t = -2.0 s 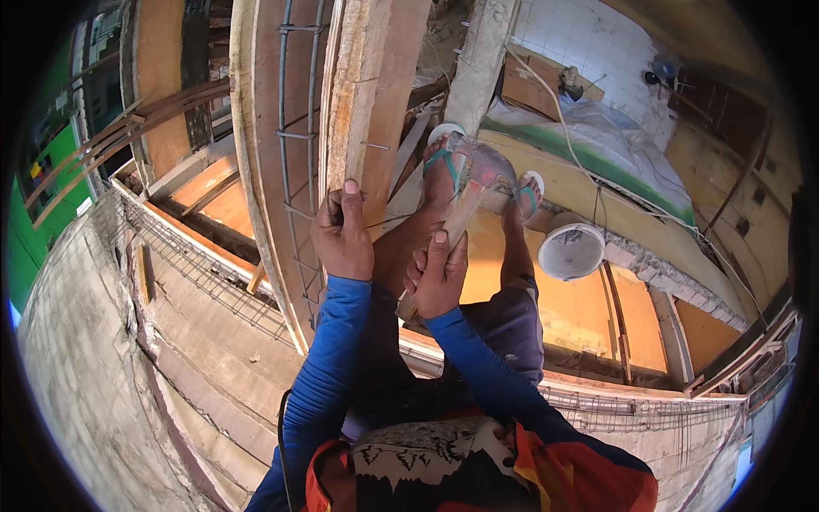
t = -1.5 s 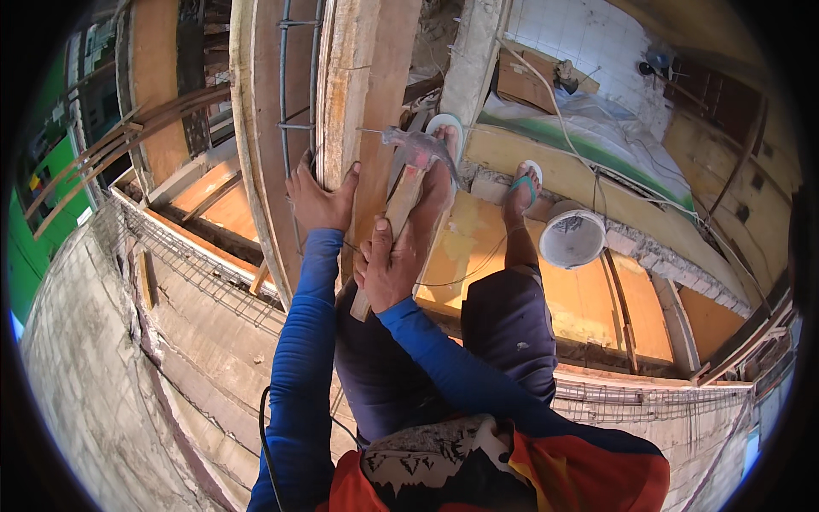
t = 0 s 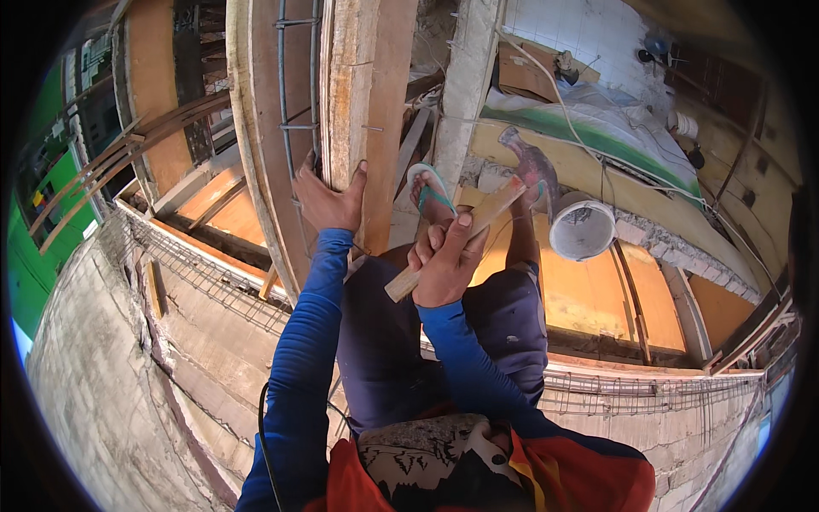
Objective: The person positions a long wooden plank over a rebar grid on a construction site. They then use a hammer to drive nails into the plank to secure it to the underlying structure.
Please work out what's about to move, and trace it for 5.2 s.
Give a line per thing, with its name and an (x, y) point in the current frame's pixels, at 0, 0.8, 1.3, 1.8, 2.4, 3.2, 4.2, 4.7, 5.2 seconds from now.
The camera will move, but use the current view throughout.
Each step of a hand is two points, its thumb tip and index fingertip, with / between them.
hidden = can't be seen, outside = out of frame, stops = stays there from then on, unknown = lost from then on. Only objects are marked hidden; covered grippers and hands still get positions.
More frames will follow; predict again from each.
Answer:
claw hammer with wooden handle: (491, 209) (412, 196) (573, 249) (567, 226) (565, 222) hidden hidden hidden hidden
thin metal tie wire: hidden (475, 268) (491, 245) (497, 232) (457, 250) (369, 277) (359, 310) (365, 323) (370, 325)
left hand: (364, 166)/(313, 154) (363, 165)/(313, 156) (354, 165)/(303, 157) (344, 168)/(298, 159) (326, 178)/(309, 165) (367, 288)/(377, 273) (362, 318)/(372, 312) (366, 327)/(378, 325) (372, 330)/(385, 327)
right hand: (441, 222)/(433, 217) (424, 214)/(416, 209) (547, 261)/(553, 259) (559, 228)/(562, 230) (576, 215)/(585, 208) (591, 358)/(591, 349) (569, 309)/(566, 302) (557, 291)/(554, 285) (556, 284)/(553, 277)

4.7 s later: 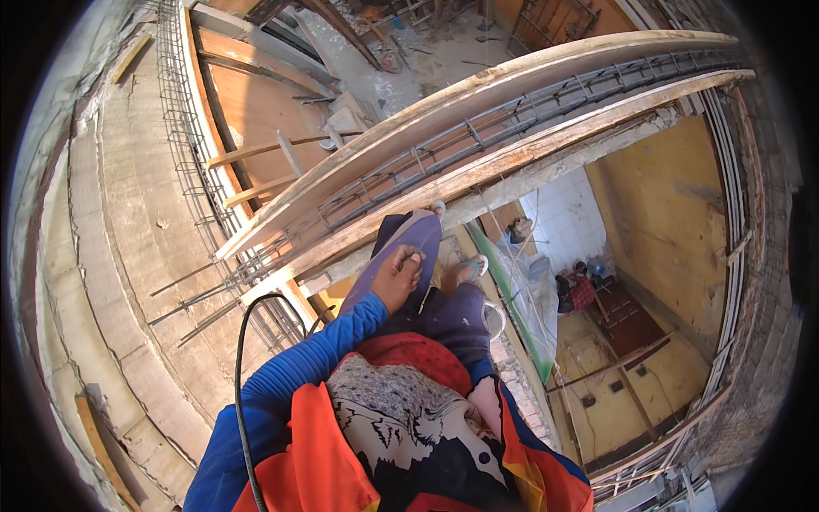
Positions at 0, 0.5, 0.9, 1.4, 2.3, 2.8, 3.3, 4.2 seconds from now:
thin metal tie wire: (417, 253) (418, 257) (423, 255) (462, 199) (438, 93) (420, 91) (410, 93) (410, 96)
left hand: (417, 256)/(423, 261) (419, 261)/(426, 265) (422, 258)/(429, 263) (452, 220)/(464, 215) (436, 99)/(435, 96) (445, 90)/(443, 91) (447, 97)/(439, 98) (444, 94)/(441, 97)
right hand: (465, 335)/(462, 333) (467, 330)/(464, 328) (474, 334)/(469, 331) (495, 378)/(492, 375) (451, 73)/(455, 69) (472, 71)/(478, 69) (453, 91)/(459, 87) (462, 84)/(470, 81)

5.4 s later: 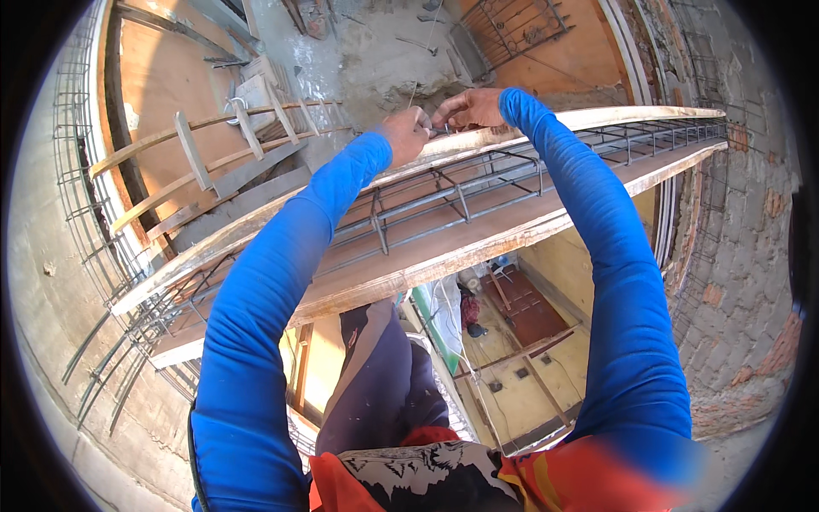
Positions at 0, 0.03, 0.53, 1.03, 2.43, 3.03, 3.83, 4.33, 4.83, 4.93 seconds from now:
thin metal tie wire: (422, 124) (423, 123) (424, 113) (395, 125) (387, 123) (385, 122) (381, 122) (372, 134) stops
left hand: (426, 134)/(422, 129) (426, 133)/(423, 129) (423, 140)/(420, 135) (460, 142)/(452, 135) (443, 150)/(428, 139) stops
right hand: (450, 124)/(435, 123) (449, 127)/(432, 124) (444, 137)/(431, 136) (480, 130)/(480, 125) (434, 129)/(453, 130) (473, 127)/(466, 121) (461, 137)/(461, 116) (421, 120)/(451, 131) (471, 127)/(479, 125) (467, 124)/(467, 117)

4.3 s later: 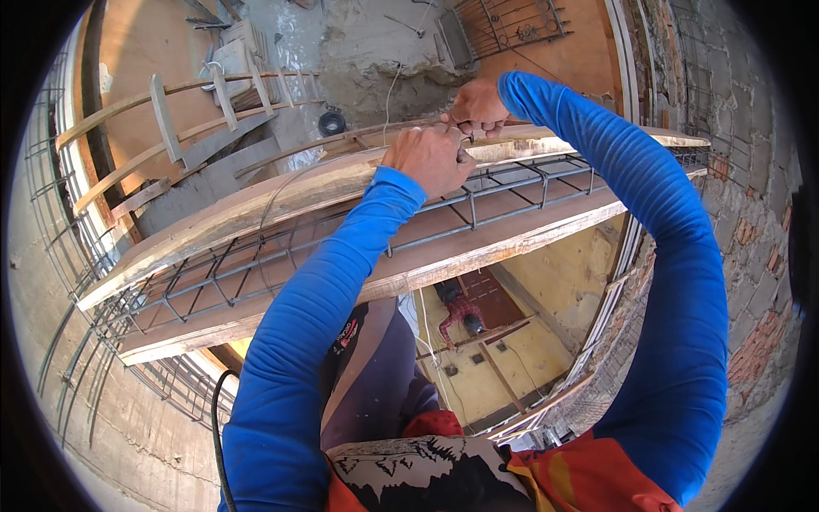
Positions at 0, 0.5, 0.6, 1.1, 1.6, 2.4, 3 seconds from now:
thin metal tie wire: (386, 125) (388, 124) (388, 123) (384, 127) (387, 128) (395, 120) (448, 125)
left hand: (460, 157)/(448, 147) (458, 153)/(450, 144) (459, 153)/(450, 145) (459, 155)/(449, 146) (465, 159)/(464, 137) (464, 156)/(455, 143) (462, 129)/(447, 128)
right hand: (442, 119)/(470, 134) (487, 132)/(492, 130) (485, 129)/(484, 121) (474, 126)/(472, 116) (449, 125)/(455, 118) (479, 118)/(498, 125) (452, 141)/(463, 160)

